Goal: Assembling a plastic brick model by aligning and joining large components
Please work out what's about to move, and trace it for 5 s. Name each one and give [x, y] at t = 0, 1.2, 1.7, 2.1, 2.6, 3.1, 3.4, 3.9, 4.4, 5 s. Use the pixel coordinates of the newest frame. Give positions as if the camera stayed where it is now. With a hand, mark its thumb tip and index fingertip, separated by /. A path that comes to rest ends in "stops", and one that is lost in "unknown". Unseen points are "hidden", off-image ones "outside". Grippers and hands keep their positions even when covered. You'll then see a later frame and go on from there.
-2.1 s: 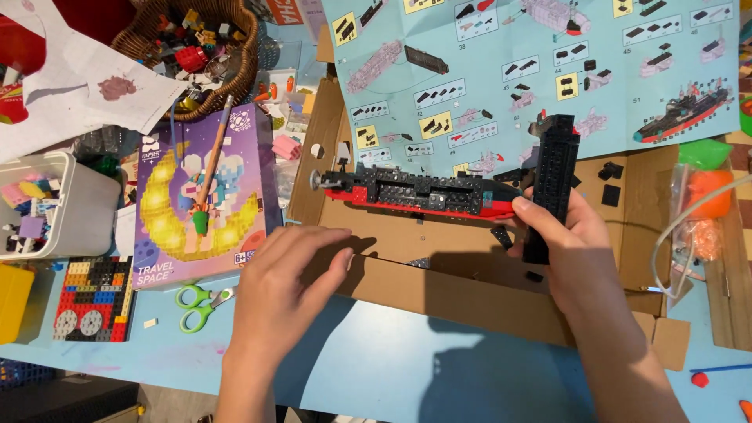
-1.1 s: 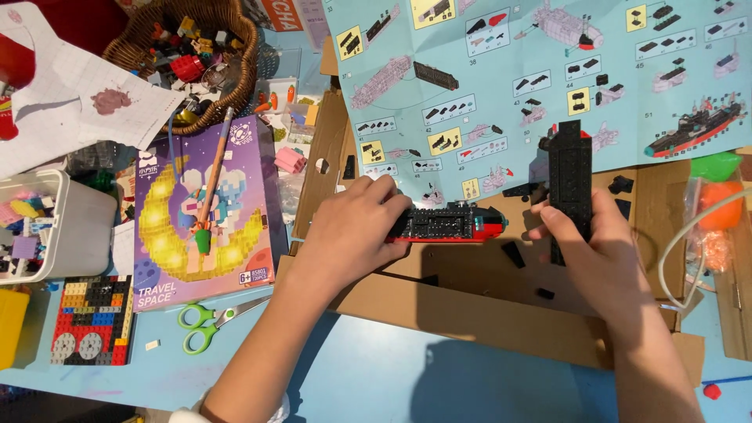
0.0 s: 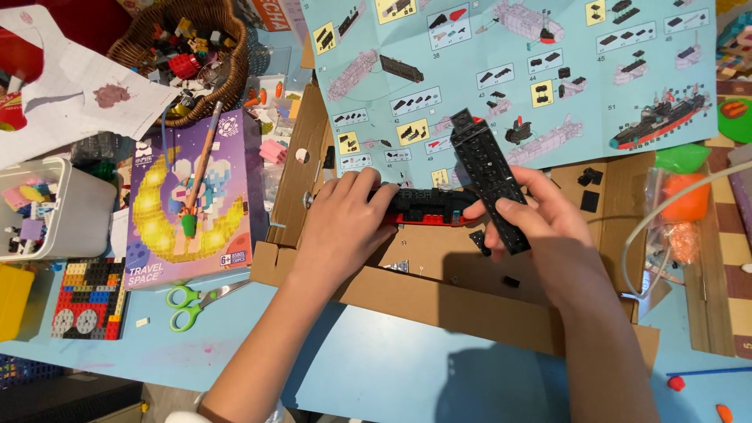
black and red brick submarine body with propeller: [409, 206] [395, 190] stops
long black and red brick hull side panel: [490, 182] [435, 214] [423, 220] [429, 218] [432, 216] [437, 189] [438, 198] [446, 197] [428, 199] [443, 224]
left hand: [389, 226]/[387, 192] [425, 225]/[399, 201] [409, 225]/[415, 210] [413, 220]/[423, 211] [415, 213]/[423, 208] [435, 218]/[430, 200] [423, 210]/[423, 208] [430, 209]/[429, 208] [408, 199]/[416, 185] [426, 210]/[432, 197]
right hand: [501, 201]/[489, 177] [458, 224]/[481, 206] [452, 224]/[457, 210] [449, 226]/[454, 215] [452, 216]/[443, 208] [463, 200]/[442, 194] [457, 209]/[450, 201] [466, 208]/[462, 206] [447, 217]/[451, 201] [469, 215]/[467, 209]

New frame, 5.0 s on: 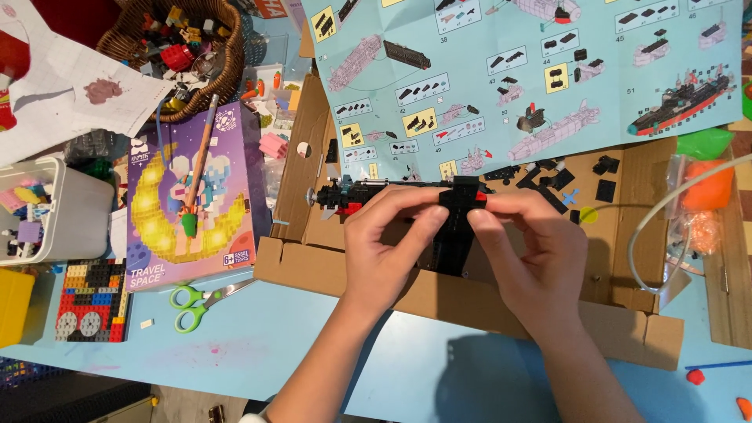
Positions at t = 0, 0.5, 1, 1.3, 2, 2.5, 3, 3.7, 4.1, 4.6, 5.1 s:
long black and red brick hull side panel: [456, 223] [435, 198] [441, 185] [450, 187] [454, 191] [431, 208] [427, 211] [434, 204] [434, 203] [342, 168] [363, 182]
left hand: [438, 209]/[444, 195] [405, 196]/[405, 184] [381, 192]/[353, 145] [392, 200]/[367, 154] [392, 212]/[369, 179] [405, 238]/[401, 180] [401, 231]/[408, 180] [412, 208]/[409, 214] [410, 206]/[377, 250] [341, 181]/[298, 148] [366, 192]/[323, 153]
right hand: [483, 212]/[481, 205] [456, 223]/[472, 158] [521, 187]/[513, 171] [539, 181]/[521, 168] [502, 212]/[518, 161] [477, 236]/[498, 204] [468, 249]/[477, 229] [516, 197]/[480, 202] [517, 195]/[484, 192] [497, 207]/[499, 170] [473, 223]/[474, 175]

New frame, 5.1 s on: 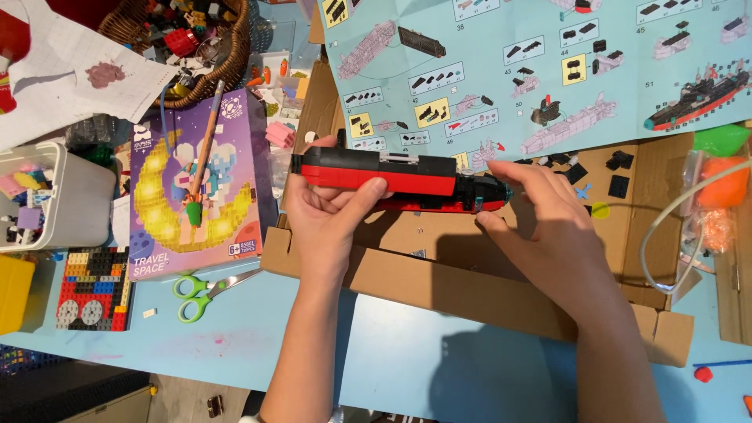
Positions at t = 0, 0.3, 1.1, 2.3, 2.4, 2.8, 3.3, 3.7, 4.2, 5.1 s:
black and red brick submarine body with propeller: [421, 202] [421, 202] [421, 202] [424, 219] [430, 210] [451, 183] [453, 187] [481, 205] [493, 150] [449, 140]
long black and red brick hull side panel: [376, 173] [417, 197] [526, 148] [661, 147] [645, 141] [663, 135] [606, 128] [601, 127] [618, 134] [552, 148]
left hand: [379, 184]/[335, 143] [421, 211]/[386, 159] [400, 201]/[357, 138] [399, 193]/[415, 193] [410, 187]/[422, 182] [424, 171]/[436, 166] [433, 178]/[442, 180] [457, 193]/[464, 193] [487, 188]/[369, 107] [419, 155]/[458, 157]
right hand: [488, 217]/[489, 168] [449, 234]/[463, 172] [529, 196]/[538, 176] [608, 185]/[641, 138] [622, 195]/[650, 152] [631, 197]/[665, 167] [614, 188]/[638, 161] [619, 164]/[626, 153] [623, 171]/[611, 176] [502, 218]/[512, 172]

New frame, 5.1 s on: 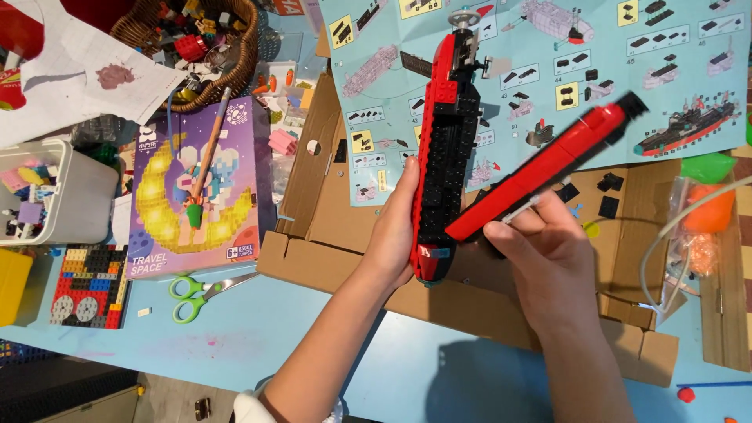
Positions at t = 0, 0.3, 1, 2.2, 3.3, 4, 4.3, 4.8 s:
black and red brick submarine body with propeller: [447, 155] [458, 151] [457, 155] [455, 167] [466, 178] [489, 181] [478, 182] [490, 194]
long black and red brick hull side panel: [544, 168] [500, 160] [465, 165] [452, 174] [446, 185] [472, 191] [457, 192] [480, 197]
left hand: [416, 169]/[454, 171] [431, 162]/[472, 169] [443, 168]/[469, 174] [430, 174]/[496, 214] [440, 192]/[482, 208] [469, 213]/[493, 194] [449, 192]/[493, 241] [486, 204]/[501, 183]
right hand: [495, 233]/[506, 189] [478, 231]/[479, 205] [454, 231]/[482, 180] [458, 234]/[495, 177] [470, 237]/[499, 177] [494, 205]/[490, 217] [522, 193]/[488, 171] [509, 144]/[498, 160]

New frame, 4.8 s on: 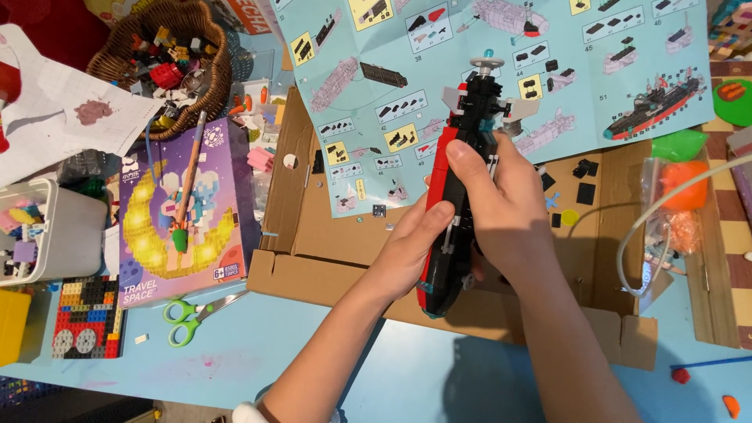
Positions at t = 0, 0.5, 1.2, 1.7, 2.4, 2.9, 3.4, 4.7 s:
black and red brick submarine body with propeller: [456, 194] [480, 186] [470, 193] [467, 181] [416, 138] [480, 149] [500, 166] [492, 166]
long black and red brick hull side panel: [444, 197] [474, 186] [451, 192] [455, 178] [416, 141] [485, 180] [505, 191] [493, 190]
left hand: [449, 204]/[468, 181] [472, 266]/[492, 229] [447, 235]/[483, 230] [459, 236]/[477, 210] [432, 204]/[422, 152] [455, 234]/[439, 152] [463, 243]/[452, 159] [468, 222]/[463, 176]
right hand: [461, 145]/[457, 160] [479, 122]/[470, 149] [465, 143]/[479, 135] [463, 152]/[462, 134] [446, 232]/[442, 173] [508, 170]/[473, 133] [535, 173]/[505, 126] [515, 162]/[484, 141]

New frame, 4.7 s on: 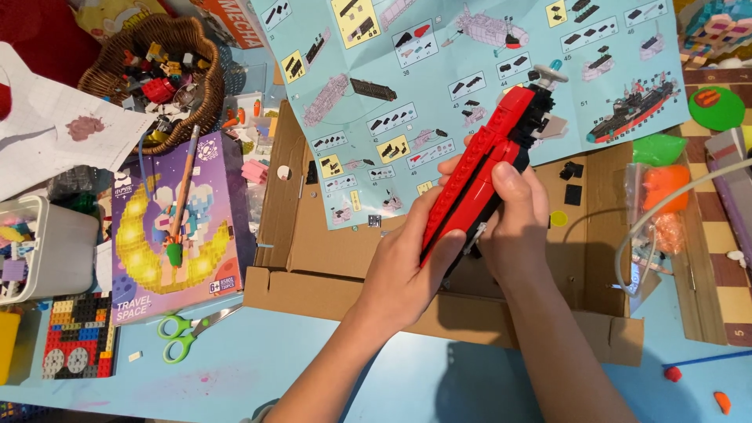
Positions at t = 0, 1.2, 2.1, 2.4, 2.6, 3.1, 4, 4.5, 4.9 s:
black and red brick submarine body with propeller: [482, 174] [494, 178] [485, 182] [474, 176] [476, 178] [462, 179] [415, 196] [402, 196] [402, 204]
long black and red brick hull side panel: [483, 197] [490, 208] [482, 210] [472, 203] [473, 201] [444, 188] [402, 216] [398, 219] [402, 233]
left hand: [461, 229]/[454, 184] [471, 240]/[452, 183] [452, 246]/[441, 185] [436, 232]/[444, 190] [438, 235]/[445, 191] [421, 222]/[461, 201] [375, 207]/[401, 195] [390, 217]/[411, 214] [390, 225]/[387, 176]
right hand: [503, 170]/[473, 149] [528, 170]/[480, 140] [494, 215]/[464, 146] [506, 184]/[472, 148] [505, 182]/[472, 155] [461, 194]/[467, 157] [415, 232]/[432, 160] [414, 220]/[418, 177] [413, 224]/[413, 184]

